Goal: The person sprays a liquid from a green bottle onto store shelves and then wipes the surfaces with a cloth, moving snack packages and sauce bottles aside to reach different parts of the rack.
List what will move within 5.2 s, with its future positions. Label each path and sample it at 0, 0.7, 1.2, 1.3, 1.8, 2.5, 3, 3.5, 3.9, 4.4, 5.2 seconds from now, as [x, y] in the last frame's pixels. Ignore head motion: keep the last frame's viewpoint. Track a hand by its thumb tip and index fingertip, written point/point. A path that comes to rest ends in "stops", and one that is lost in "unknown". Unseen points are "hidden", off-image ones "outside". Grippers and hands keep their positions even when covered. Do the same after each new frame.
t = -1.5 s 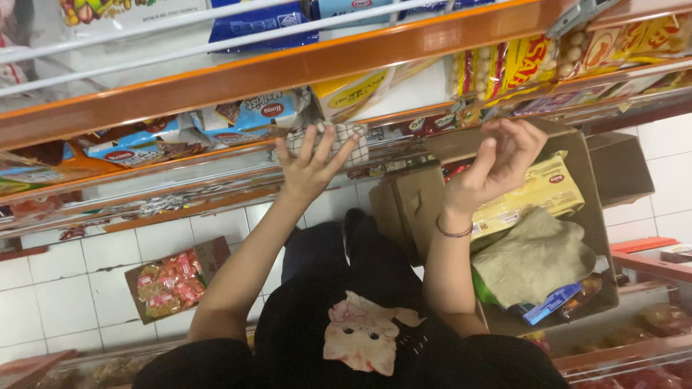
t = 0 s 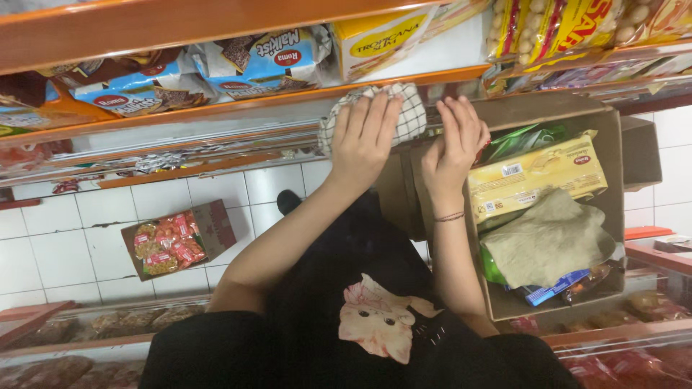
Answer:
white checkered cloth: [374, 117] [403, 110] [248, 138] [201, 150] [45, 194] outside outside outside outside outside outside
left hand: [389, 122]/[395, 94] [420, 115]/[430, 86] [265, 135]/[263, 114] [218, 148]/[211, 128] [67, 190]/[52, 176] outside outside outside outside outside outside
right hand: [444, 134]/[441, 104] [460, 128]/[469, 107] [332, 140]/[330, 126] [298, 152]/[292, 137] [114, 205]/[97, 201] outside outside outside outside outside outside

